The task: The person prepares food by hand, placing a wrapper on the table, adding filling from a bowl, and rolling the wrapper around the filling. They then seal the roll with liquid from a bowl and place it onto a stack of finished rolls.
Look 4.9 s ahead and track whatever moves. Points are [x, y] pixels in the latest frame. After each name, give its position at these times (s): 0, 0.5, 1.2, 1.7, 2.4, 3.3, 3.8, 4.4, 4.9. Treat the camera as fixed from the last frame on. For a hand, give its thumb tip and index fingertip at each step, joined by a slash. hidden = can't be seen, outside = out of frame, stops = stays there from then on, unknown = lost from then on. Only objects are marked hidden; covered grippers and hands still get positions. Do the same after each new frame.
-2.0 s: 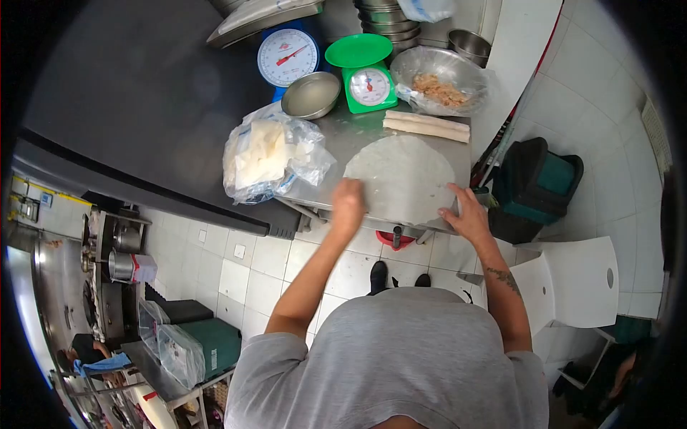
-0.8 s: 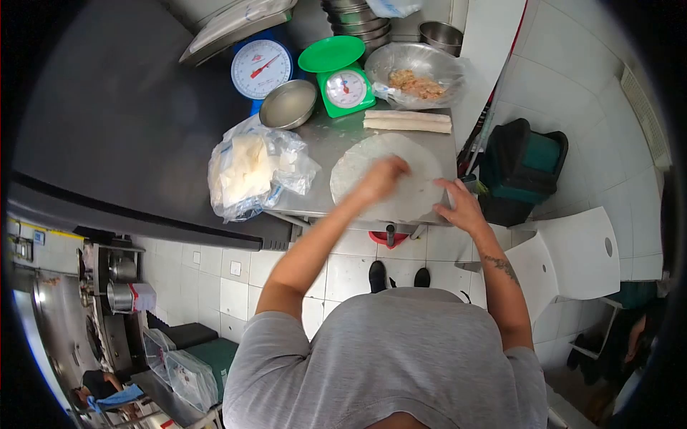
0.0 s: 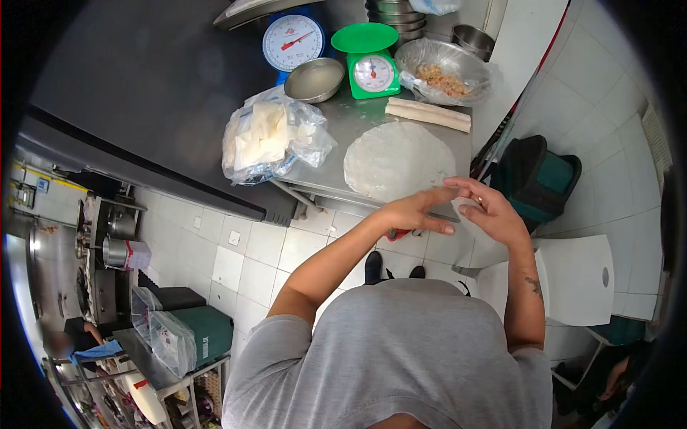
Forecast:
thin translucent wrapper piece: [462, 208] [412, 221] [402, 194] [400, 193] [388, 192] [385, 191] [404, 191] [397, 191] [397, 191]
left hand: [449, 224]/[452, 207] [373, 222]/[373, 212] [365, 179]/[363, 174] [363, 172]/[355, 167] [358, 179]/[354, 156] [348, 179]/[352, 170] [364, 177]/[367, 164] [395, 131]/[397, 123] [451, 92]/[464, 88]
right hand: [464, 209]/[450, 183] [449, 210]/[444, 193] [440, 186]/[442, 168] [440, 185]/[443, 165] [404, 199]/[401, 185] [392, 202]/[389, 175] [447, 183]/[450, 171] [463, 158]/[466, 150] [451, 94]/[453, 96]

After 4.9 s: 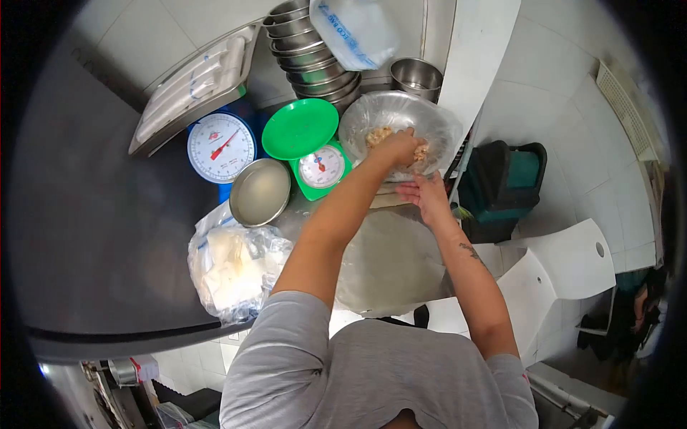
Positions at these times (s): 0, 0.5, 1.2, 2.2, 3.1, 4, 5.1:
portion of minced filling: [413, 151] [407, 145] [304, 124] [306, 139] [306, 129] [305, 133] [400, 241]
left hand: [411, 156]/[422, 145] [416, 142]/[412, 129] [316, 118]/[309, 108] [272, 119]/[275, 116] [304, 127]/[299, 111] [333, 101]/[335, 91] [398, 248]/[414, 232]
right hand: [416, 171]/[417, 168] [417, 171]/[419, 166] [450, 214]/[444, 208] [435, 271]/[439, 253] [436, 263]/[447, 245] [437, 263]/[448, 246] [426, 275]/[440, 251]

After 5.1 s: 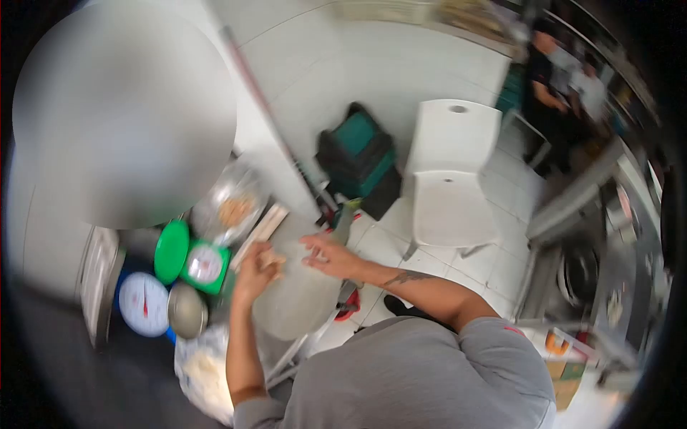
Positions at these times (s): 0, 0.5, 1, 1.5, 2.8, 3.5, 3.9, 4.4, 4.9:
portion of minced filling: [272, 261] [265, 291] [280, 323] [288, 321] [289, 298] [296, 289] [294, 286] [292, 290] [290, 294]
left hand: [271, 266]/[269, 247] [277, 301]/[244, 291] [298, 326]/[279, 331] [293, 325]/[285, 328] [295, 303]/[288, 304] [297, 303]/[290, 296] [294, 302]/[288, 296] [289, 300]/[282, 298] [286, 307]/[276, 299]
right hand: [304, 264]/[302, 242] [268, 295]/[261, 292] [286, 326]/[277, 326] [298, 325]/[282, 327] [296, 294]/[278, 296] [304, 286]/[289, 281] [300, 285]/[287, 280] [299, 281]/[291, 280] [298, 293]/[279, 287]

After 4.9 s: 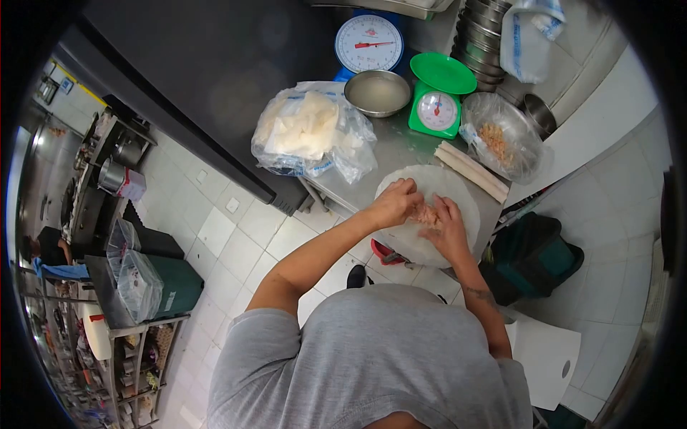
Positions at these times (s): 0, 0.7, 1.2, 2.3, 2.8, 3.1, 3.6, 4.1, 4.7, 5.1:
portion of minced filling: [425, 214] [426, 220] [422, 231] [428, 228] [423, 214] [430, 217] [445, 227] [431, 219] [415, 237] [415, 237]
left hand: [412, 212]/[421, 201] [422, 219]/[425, 210] [413, 224]/[416, 216] [418, 221]/[427, 214] [411, 216]/[420, 207] [421, 221]/[430, 204] [427, 230]/[438, 216] [412, 218]/[420, 207] [406, 230]/[409, 209] [376, 237]/[375, 215]
right hand: [428, 224]/[434, 204] [433, 217]/[432, 210] [444, 220]/[443, 216] [435, 227]/[439, 204] [428, 229]/[433, 206] [436, 232]/[439, 214] [449, 242]/[453, 221] [453, 233]/[458, 215] [360, 226]/[353, 205] [322, 253]/[313, 229]

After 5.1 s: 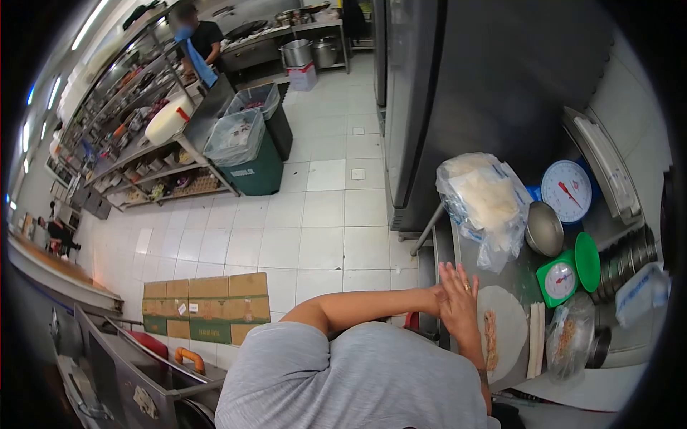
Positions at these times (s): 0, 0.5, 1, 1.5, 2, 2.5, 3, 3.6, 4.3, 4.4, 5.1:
portion of minced filling: [491, 339] [491, 339] [494, 327] [497, 318] [498, 330] [498, 325] [501, 341] [501, 354] [500, 355] [500, 351] [500, 335]
left hand: [455, 314]/[468, 301] [459, 317]/[467, 311] [476, 318]/[481, 309] [485, 313]/[500, 305] [485, 326]/[497, 324] [482, 315]/[496, 316] [493, 321]/[505, 318] [492, 347]/[498, 345] [488, 350]/[501, 346] [483, 343]/[497, 340] [486, 329]/[496, 328]
right hand: [437, 289]/[442, 268] [449, 297]/[451, 284] [476, 279]/[475, 275] [501, 324]/[509, 315] [488, 345]/[496, 339] [484, 336]/[498, 329] [481, 361]/[512, 352] [489, 370]/[501, 363] [489, 372]/[504, 365] [494, 367]/[509, 361] [486, 345]/[498, 339]

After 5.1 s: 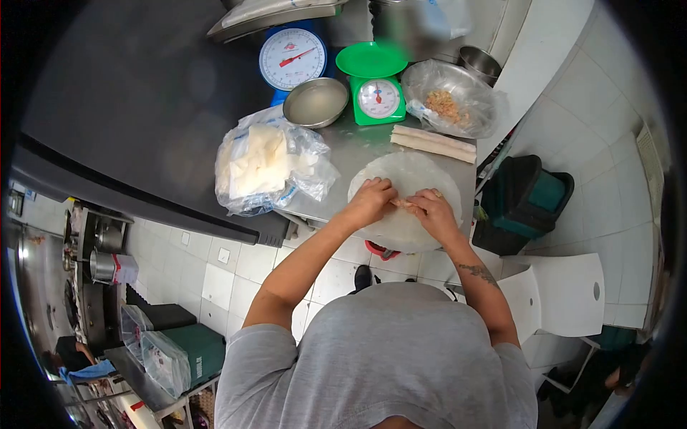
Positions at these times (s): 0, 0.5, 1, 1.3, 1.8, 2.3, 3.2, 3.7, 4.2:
portion of minced filling: [401, 202] [393, 201] [385, 201] [399, 201] [403, 203] [392, 202] [428, 209] [414, 205] [402, 205]
left hand: [392, 209]/[396, 197] [376, 208]/[384, 188] [369, 197]/[374, 192] [376, 195]/[380, 192] [373, 198]/[378, 194] [376, 208]/[381, 191] [420, 215]/[423, 204] [388, 189]/[393, 182] [386, 211]/[388, 189]
right hand: [411, 213]/[410, 197] [398, 207]/[396, 191] [379, 204]/[379, 193] [393, 199]/[397, 174] [420, 215]/[420, 194] [391, 213]/[392, 187] [446, 219]/[443, 205] [439, 210]/[439, 198] [419, 212]/[420, 201]

